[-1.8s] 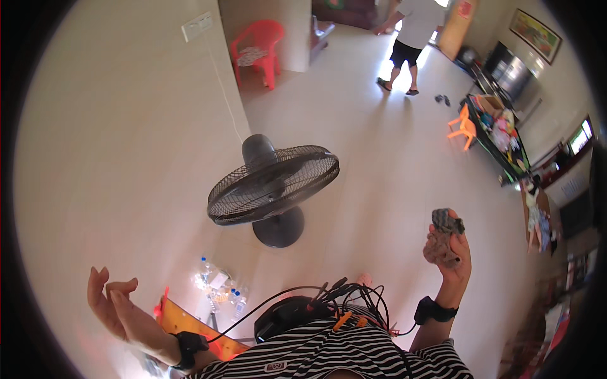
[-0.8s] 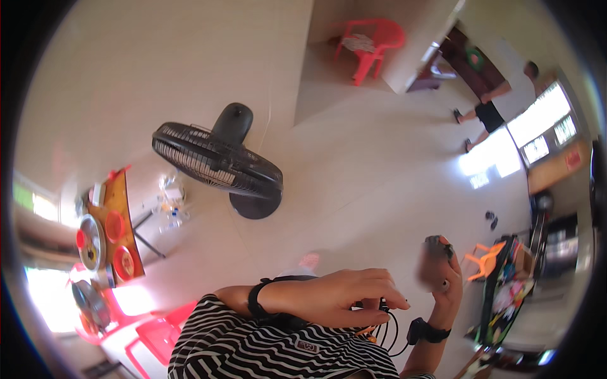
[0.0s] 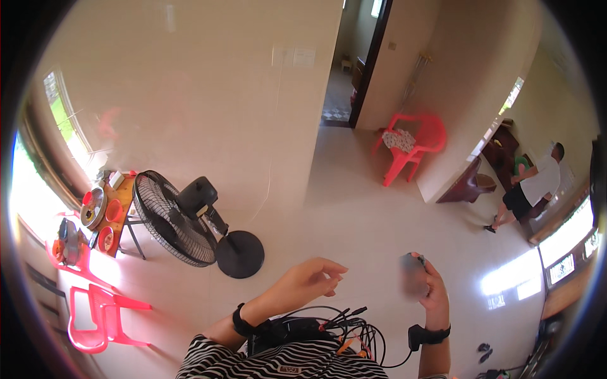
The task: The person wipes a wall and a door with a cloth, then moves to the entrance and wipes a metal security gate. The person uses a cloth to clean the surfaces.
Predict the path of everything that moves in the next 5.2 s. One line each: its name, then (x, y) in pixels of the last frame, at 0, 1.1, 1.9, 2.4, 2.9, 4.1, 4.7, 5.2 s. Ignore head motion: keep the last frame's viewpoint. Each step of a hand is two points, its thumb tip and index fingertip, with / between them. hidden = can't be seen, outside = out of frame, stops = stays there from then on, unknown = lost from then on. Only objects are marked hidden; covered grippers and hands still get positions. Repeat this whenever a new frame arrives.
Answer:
grey-blue cleaning cloth: (414, 275) (278, 42) outside (315, 40) outside (233, 41) outside outside
left hand: (333, 284)/(342, 270) (270, 161)/(269, 155) (314, 105)/(312, 99) (321, 97)/(318, 90) (325, 94)/(321, 87) (304, 102)/(302, 97) (297, 107)/(295, 104) (298, 105)/(297, 102)
right hand: (419, 272)/(413, 257) (280, 44)/(276, 35) outside (322, 48)/(317, 42) outside (246, 41)/(228, 37) outside outside

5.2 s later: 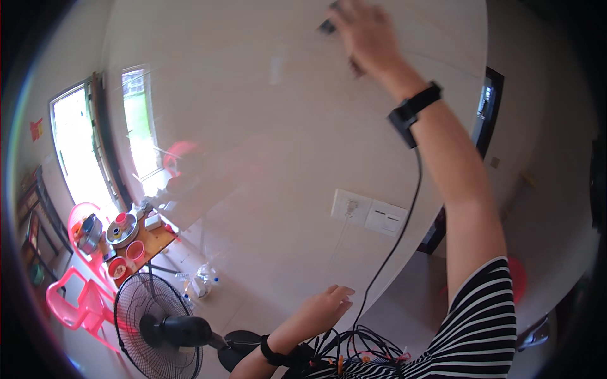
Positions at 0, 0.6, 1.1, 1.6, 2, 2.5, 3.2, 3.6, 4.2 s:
grey-blue cleaning cloth: (334, 25) (429, 149) (414, 199) (407, 211) (397, 221) (394, 254) (305, 230) (346, 299) (445, 174)
left hand: (348, 304)/(351, 293) (382, 271)/(380, 258) (391, 273)/(385, 261) (382, 285)/(375, 273) (381, 291)/(374, 278) (366, 295)/(360, 284) (340, 316)/(333, 306) (338, 316)/(332, 307) (389, 264)/(385, 249)
right hand: (349, 38)/(336, 15) (432, 168)/(432, 151) (418, 216)/(417, 207) (413, 226)/(410, 217) (404, 238)/(399, 230) (399, 259)/(394, 253) (315, 249)/(305, 235) (357, 303)/(347, 300) (443, 177)/(452, 162)

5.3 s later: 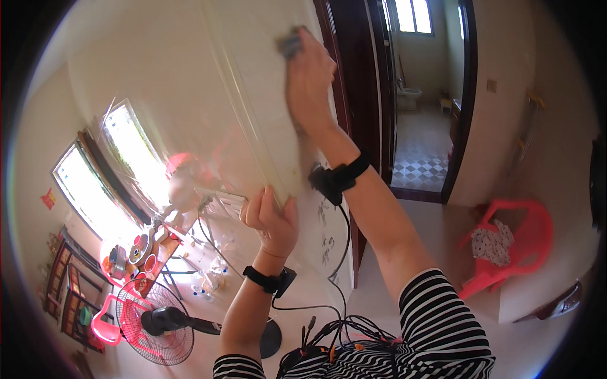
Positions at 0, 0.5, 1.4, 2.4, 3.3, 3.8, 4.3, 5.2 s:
grey-blue cleaning cloth: (290, 45) (204, 19) hidden (320, 200) (357, 201) (341, 172) (324, 213) (323, 196)
left hand: (288, 199)/(265, 188) (287, 201)/(267, 190) (287, 207)/(273, 195) (280, 208)/(259, 195) (279, 204)/(254, 191) (276, 202)/(251, 190) (273, 202)/(240, 192) (273, 200)/(240, 187)
right hand: (293, 62)/(301, 35) (225, 37)/(221, 1) outside (318, 208)/(321, 189) (347, 208)/(359, 194) (335, 184)/(344, 170) (319, 229)/(327, 212) (323, 211)/(329, 193)

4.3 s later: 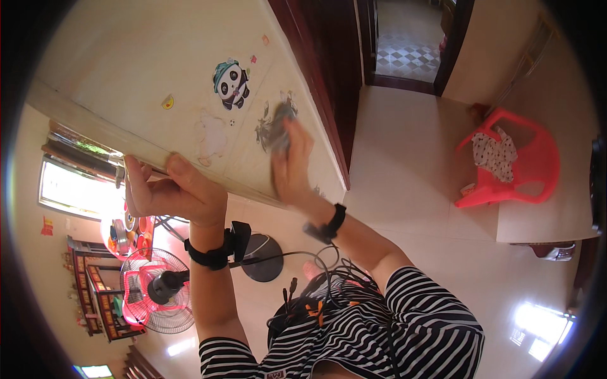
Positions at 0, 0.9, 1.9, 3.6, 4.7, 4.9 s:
grey-blue cleaning cloth: (280, 128) (272, 106) (207, 154) outside hidden hidden
left hand: (172, 157)/(125, 163) (166, 157)/(119, 159) (153, 139)/(114, 144) (193, 160)/(152, 161) (203, 180)/(163, 185) (199, 181)/(165, 187)
right hand: (278, 152)/(284, 126) (276, 127)/(280, 99) (225, 188)/(220, 160) outside unknown

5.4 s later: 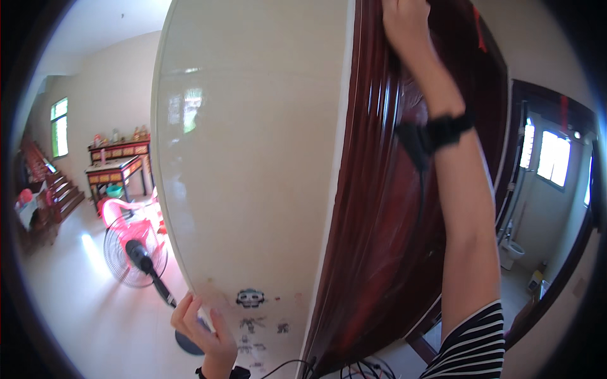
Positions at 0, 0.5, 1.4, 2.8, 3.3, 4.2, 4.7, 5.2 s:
grey-blue cleaning cloth: (343, 99) (331, 183) (307, 270) (306, 329) (310, 305) (295, 314) (306, 356) (280, 313)
left hand: (210, 311)/(196, 299) (284, 337)/(283, 325) (256, 370)/(248, 358) (326, 273)/(295, 263) (346, 308)/(337, 295) (321, 338)/(307, 332) (287, 376)/(268, 372) (247, 355)/(241, 335)
right hand: outside (336, 210)/(336, 190) (322, 282)/(309, 280) (320, 330)/(312, 330) (309, 332)/(300, 328) (313, 316)/(306, 319) (308, 353)/(303, 352) (277, 320)/(261, 310)

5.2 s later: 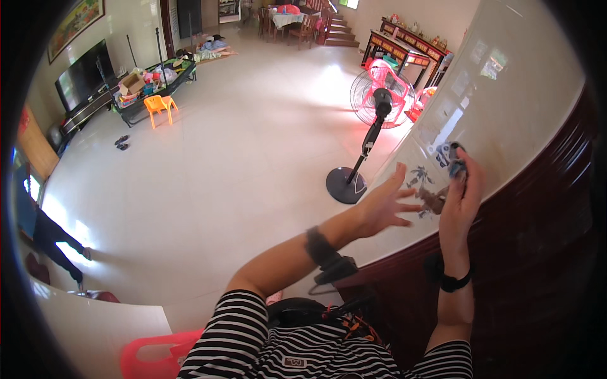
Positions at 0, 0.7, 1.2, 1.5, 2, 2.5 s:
grey-blue cleaning cloth: (450, 178) (453, 135) (438, 199) (503, 153) (411, 204) (416, 189)
left hand: (401, 166)/(406, 170) (454, 150)/(458, 121) (435, 220)/(450, 197) (496, 195)/(515, 168) (406, 215)/(421, 201) (414, 194)/(417, 165)
right hand: (442, 180)/(446, 160) (537, 206)/(545, 191) (523, 210)/(532, 191) (524, 210)/(532, 190) (526, 213)/(536, 194) (530, 214)/(542, 201)

